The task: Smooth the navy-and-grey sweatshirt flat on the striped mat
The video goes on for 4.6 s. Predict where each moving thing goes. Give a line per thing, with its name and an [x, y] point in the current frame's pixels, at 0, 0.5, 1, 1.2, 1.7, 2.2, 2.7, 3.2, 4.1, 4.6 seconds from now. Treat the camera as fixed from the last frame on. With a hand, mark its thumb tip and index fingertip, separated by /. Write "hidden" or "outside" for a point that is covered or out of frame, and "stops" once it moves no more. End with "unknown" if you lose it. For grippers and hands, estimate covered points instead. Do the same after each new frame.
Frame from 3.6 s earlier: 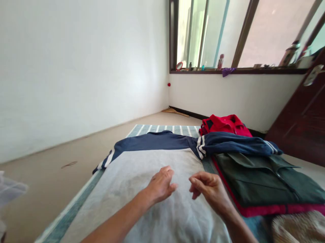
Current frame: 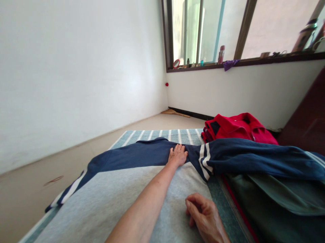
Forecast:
left hand: [187, 151]/[185, 147] [187, 151]/[185, 147] [184, 149]/[181, 145] [183, 150]/[177, 144] [184, 150]/[178, 145] [182, 149]/[176, 144] [183, 149]/[175, 144] [187, 150]/[183, 146] [187, 150]/[183, 145] unknown

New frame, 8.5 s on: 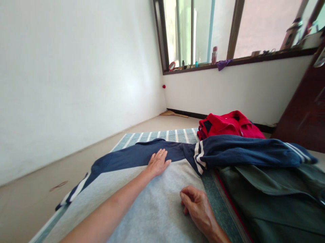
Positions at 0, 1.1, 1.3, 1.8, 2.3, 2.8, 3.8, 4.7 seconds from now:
navy-and-grey sweatshirt: [143, 190] [142, 205] [141, 209] [142, 210] [139, 213] [143, 214] [144, 213] [141, 212]
right hand: [180, 193]/[179, 200] [181, 197]/[182, 202] [181, 198]/[182, 202] [184, 196]/[186, 197] [192, 220]/[194, 196] [193, 218]/[195, 195] [196, 218]/[197, 196] [196, 218]/[196, 195]

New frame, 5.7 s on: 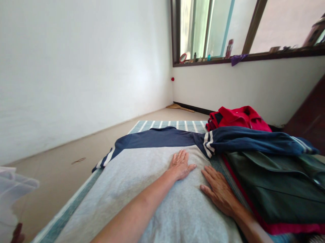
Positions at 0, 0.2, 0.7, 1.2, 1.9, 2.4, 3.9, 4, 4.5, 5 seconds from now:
left hand: [196, 165]/[189, 154] [198, 161]/[190, 151] [205, 157]/[197, 148] [202, 155]/[195, 148] [174, 141]/[167, 136] [175, 142]/[168, 138] [181, 140]/[175, 135] [181, 140]/[176, 135] [185, 139]/[179, 134] [188, 140]/[183, 136]

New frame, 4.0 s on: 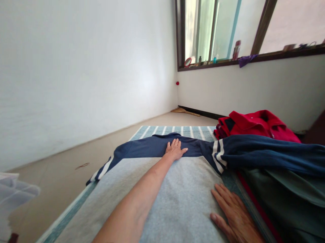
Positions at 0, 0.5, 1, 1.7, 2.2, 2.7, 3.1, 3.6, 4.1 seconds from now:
navy-and-grey sweatshirt: [157, 186] [158, 185] [157, 185] [158, 194] [159, 197] stops
left hand: [187, 148]/[181, 142] [191, 147]/[185, 141] [195, 148]/[189, 144] [199, 198]/[191, 177] stops

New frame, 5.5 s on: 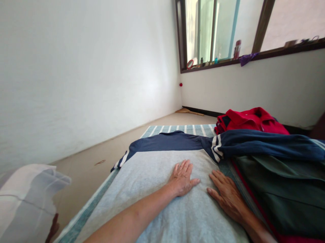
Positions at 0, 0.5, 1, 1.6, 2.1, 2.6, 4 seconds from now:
navy-and-grey sweatshirt: [166, 179] [166, 179] [166, 179] [166, 179] [166, 179] [166, 179] [165, 171]
left hand: [199, 180]/[192, 165] [199, 179]/[192, 165] [199, 180]/[193, 166] [199, 180]/[194, 166] [199, 180]/[193, 166] [199, 180]/[193, 166] [202, 141]/[199, 137]

